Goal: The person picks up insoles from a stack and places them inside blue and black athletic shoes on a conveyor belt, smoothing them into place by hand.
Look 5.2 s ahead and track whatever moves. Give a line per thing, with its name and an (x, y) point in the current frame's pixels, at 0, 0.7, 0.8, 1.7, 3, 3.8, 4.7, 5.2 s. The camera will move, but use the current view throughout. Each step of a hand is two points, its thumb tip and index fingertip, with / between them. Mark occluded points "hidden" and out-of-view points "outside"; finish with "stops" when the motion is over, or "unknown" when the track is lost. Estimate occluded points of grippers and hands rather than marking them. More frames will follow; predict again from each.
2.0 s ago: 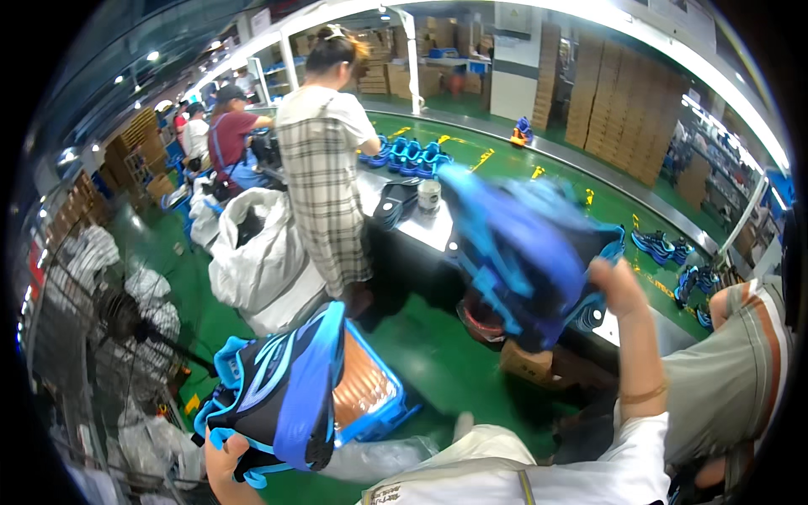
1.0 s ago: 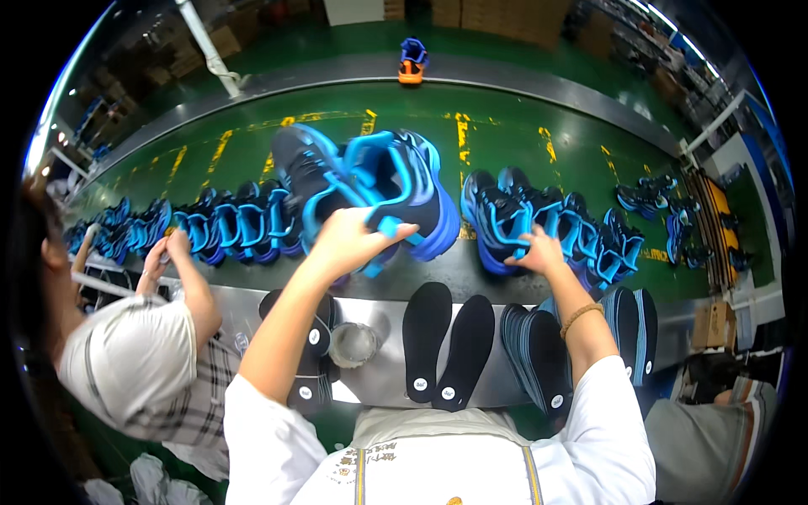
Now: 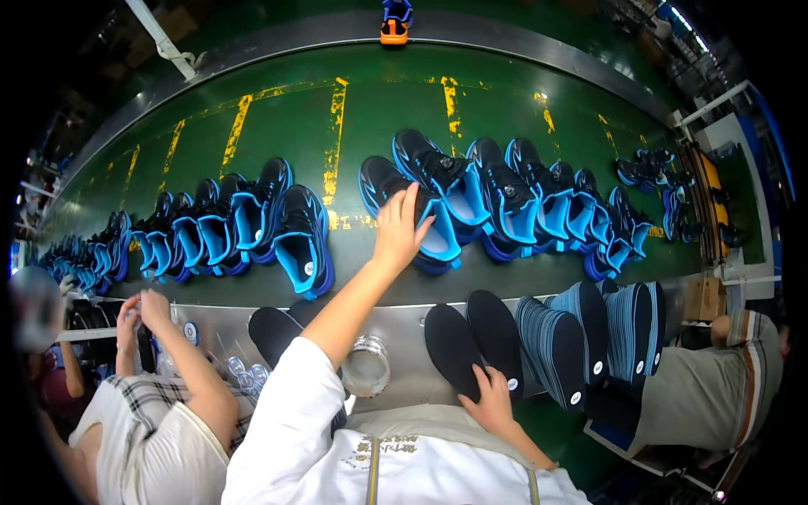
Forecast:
black and blue athletic shoe: (404, 215) (405, 225) (404, 225) (414, 227) (412, 230) (416, 227) (421, 236) (419, 229)
black insole: (457, 351) (452, 240) (449, 233) (423, 235) (422, 240) (432, 236) (441, 254) hidden
left hand: (437, 215)/(425, 185) (411, 191)/(402, 207) (409, 193)/(400, 208) (422, 208)/(412, 215) (416, 207)/(409, 221) (418, 203)/(412, 210) (424, 208)/(417, 200) (446, 222)/(438, 206)
right hand: (468, 399)/(482, 366) (501, 281)/(502, 276) (492, 279)/(494, 274) (445, 266)/(447, 259) (445, 263)/(446, 263) (442, 274)/(452, 253) (440, 267)/(440, 261) (426, 257)/(419, 246)

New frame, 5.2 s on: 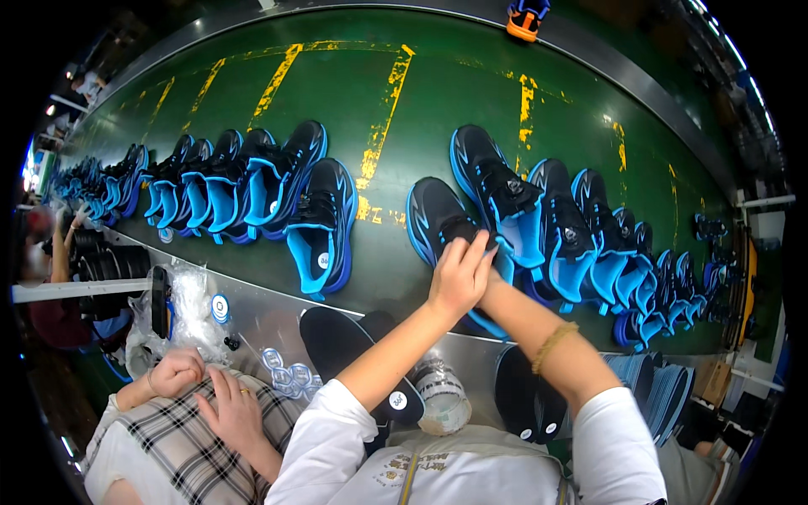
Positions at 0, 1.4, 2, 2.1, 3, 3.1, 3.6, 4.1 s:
black and blue athletic shoe: (454, 250) (459, 253) (461, 249) (462, 256) (470, 252) (499, 278) (474, 264) (474, 264)
black and blue athletic shoe: (499, 196) (499, 196) (499, 196) (499, 196) (499, 196) (499, 196) (565, 209) (597, 253)
black and blue athletic shoe: (559, 231) (559, 231) (559, 231) (559, 231) (559, 231) (559, 231) (591, 235) (623, 234)
black and blue athletic shoe: (603, 236) (603, 236) (603, 236) (603, 236) (603, 236) (603, 236) (631, 234) (651, 242)
black insole: hidden (481, 282) hidden hidden (496, 289) stops
left hand: (488, 252)/(485, 232) (468, 238)/(460, 228) (475, 257)/(461, 236) (488, 266)/(483, 246) (477, 247)/(468, 223) (509, 257)/(511, 220) (582, 276)/(571, 263) (609, 252)/(626, 227)
right hand: (453, 275)/(448, 258) (497, 333)/(505, 324) (467, 309)/(462, 292) (456, 294)/(450, 282) (504, 309)/(499, 300) (556, 281)/(564, 277) (616, 267)/(621, 261) (575, 407)/(592, 392)

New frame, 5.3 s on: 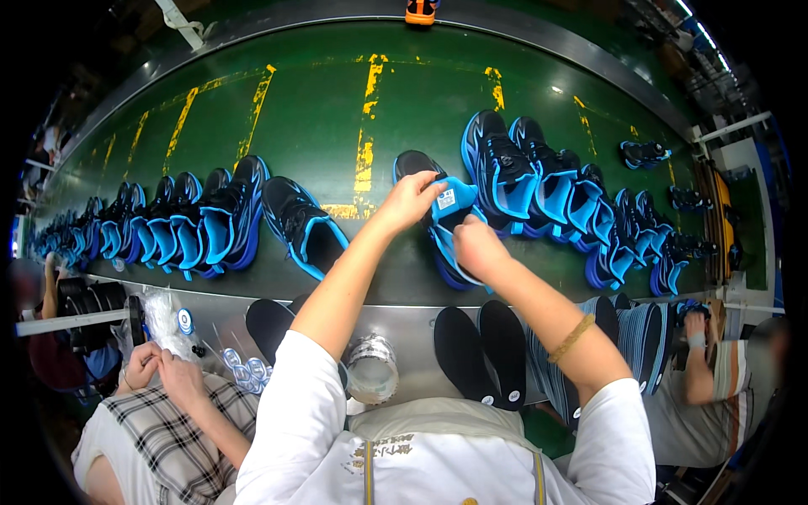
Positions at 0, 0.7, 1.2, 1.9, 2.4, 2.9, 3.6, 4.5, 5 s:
black and blue athletic shoe: (438, 217) (432, 216) (441, 211) (446, 220) (440, 217) (440, 214) (437, 222) (452, 224) (408, 215)
black insole: (452, 230) (453, 238) (455, 229) (459, 242) (466, 243) (463, 239) hidden (478, 247) (420, 237)
left hand: (447, 186)/(440, 179) (444, 193)/(434, 179) (437, 192)/(433, 195) (445, 203)/(438, 211) (452, 212)/(436, 201) (450, 224)/(440, 200) (456, 265)/(457, 255) (455, 229)/(443, 214) (464, 168)/(465, 131)
right hand: (459, 245)/(458, 241) (456, 262)/(471, 244) (454, 249)/(455, 245) (469, 261)/(470, 257) (485, 267)/(488, 266) (501, 293)/(504, 280) (497, 300)/(505, 289) (498, 305)/(502, 293) (601, 386)/(619, 362)

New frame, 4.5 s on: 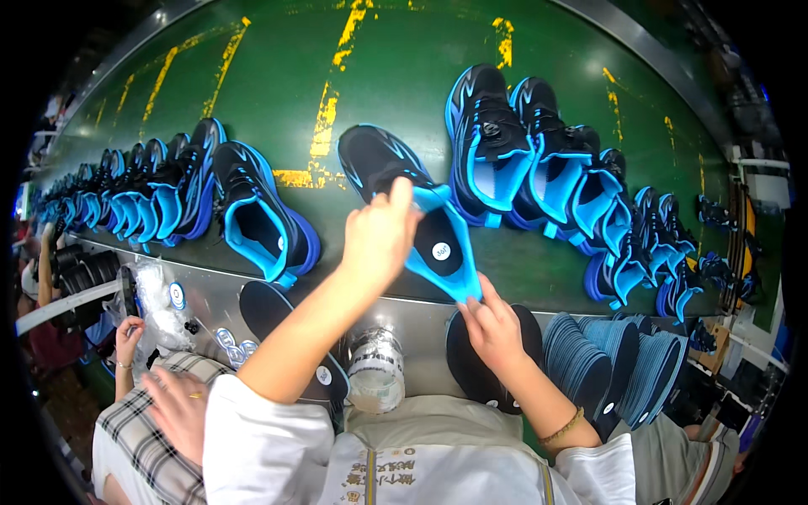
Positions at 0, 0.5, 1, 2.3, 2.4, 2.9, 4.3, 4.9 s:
black and blue athletic shoe: (408, 208) (330, 190) stops
black and blue athletic shoe: (487, 143) (487, 143) (480, 157) (474, 223) (469, 224) (467, 221) (480, 226) (477, 209)
black insole: (436, 242) (334, 221) stops
black insole: hidden (484, 357) (487, 356) (481, 235) (478, 238) (482, 238) (483, 241) hidden
left hand: (413, 213)/(397, 195) (428, 136)/(432, 86) (476, 124)/(477, 101) (475, 187)/(455, 186) (471, 188)/(452, 187) (482, 194)/(462, 192) (488, 200)/(473, 207) (501, 217)/(493, 196)
right hand: (462, 311)/(469, 299) (573, 417)/(600, 396) (488, 396)/(503, 375) (479, 245)/(479, 238) (479, 251)/(483, 240) (499, 268)/(497, 264) (486, 258)/(483, 249) (445, 232)/(435, 214)

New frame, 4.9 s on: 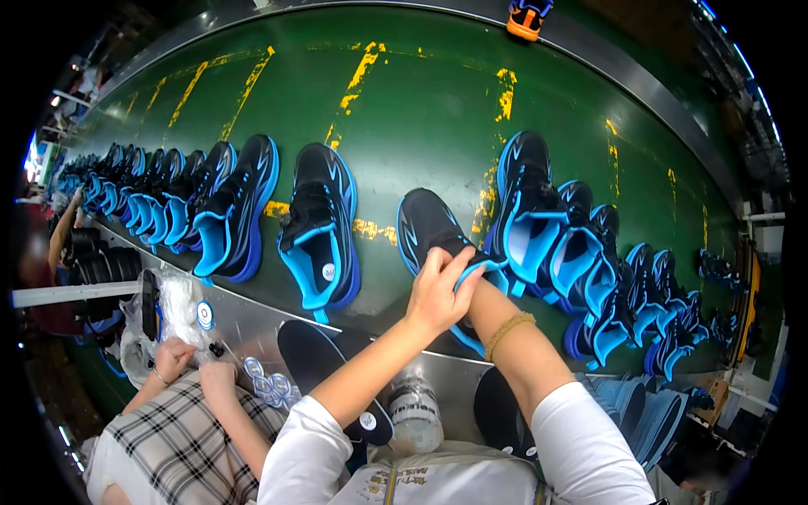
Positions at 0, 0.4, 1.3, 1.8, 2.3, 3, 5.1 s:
black and blue athletic shoe: (448, 263) (452, 267) (460, 268) (532, 326) (532, 326) (532, 326) hidden
black and blue athletic shoe: (528, 208) (528, 208) (528, 208) (528, 208) (528, 237) (569, 273) (561, 278)
black and blue athletic shoe: (572, 244) (572, 244) (572, 244) (574, 242) (553, 297) (610, 265) (610, 265)
black and blue athletic shoe: (601, 259) (601, 259) (601, 259) (606, 257) (591, 281) (640, 271) (640, 271)
black insole: hidden hidden hidden (547, 410) (547, 410) (553, 398) (552, 302)
left hand: (476, 271)/(470, 250) (466, 257)/(456, 235) (459, 277)/(451, 252) (514, 253)/(522, 215) (514, 310)/(532, 303) (584, 267)/(603, 241) (574, 269)/(567, 257)
right hand: (429, 277)/(422, 259) (454, 295)/(448, 278) (466, 362)/(475, 342) (545, 301)/(567, 265) (553, 361)/(564, 338) (537, 432)/(560, 418) (555, 322)/(554, 310)

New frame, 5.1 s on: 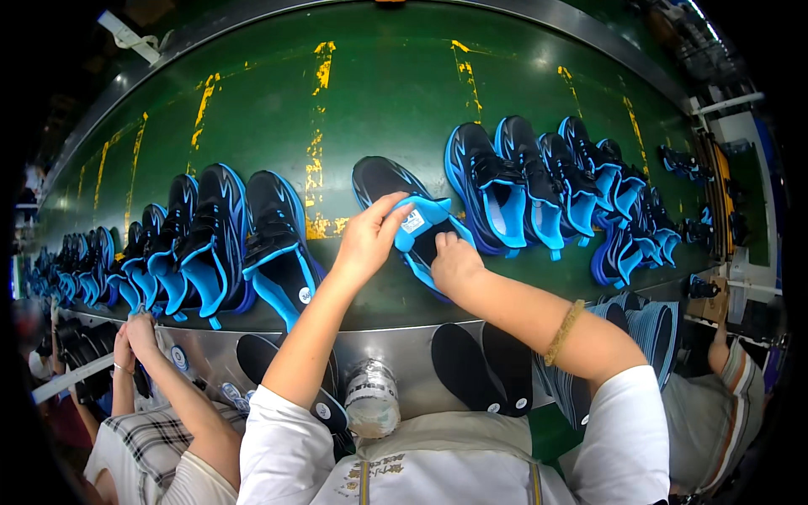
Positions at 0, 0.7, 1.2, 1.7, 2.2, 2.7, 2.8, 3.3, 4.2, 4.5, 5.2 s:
black and blue athletic shoe: (410, 223) (408, 231) (416, 235) (421, 224) (351, 225) stops
black and blue athletic shoe: (486, 187) (486, 187) (486, 187) (486, 187) (486, 187) (481, 217) (475, 232) (467, 229) (469, 238) (475, 241) (471, 248)
black insole: (436, 250) (441, 259) (450, 274) (444, 248) (357, 251) stops
black insole: hidden hidden hidden (606, 372) (597, 369) (607, 288) (555, 264) (484, 246) (484, 250) (488, 250) (497, 267)
left hand: (407, 210)/(404, 200) (415, 210)/(400, 184) (431, 261)/(424, 238) (410, 222)/(410, 202) (458, 189)/(463, 136) (491, 173)/(472, 170) (488, 191)/(465, 182) (480, 215)/(460, 221) (486, 225)/(471, 227) (478, 215)/(464, 197) (472, 256)/(475, 242)
right hand: (440, 271)/(440, 258) (451, 305)/(473, 295) (468, 338)/(468, 316) (432, 304)/(429, 263) (584, 409)/(603, 391) (605, 338)/(617, 326) (571, 310)/(577, 303) (483, 269)/(486, 259) (490, 269)/(490, 262) (496, 272)/(493, 265) (511, 319)/(516, 308)

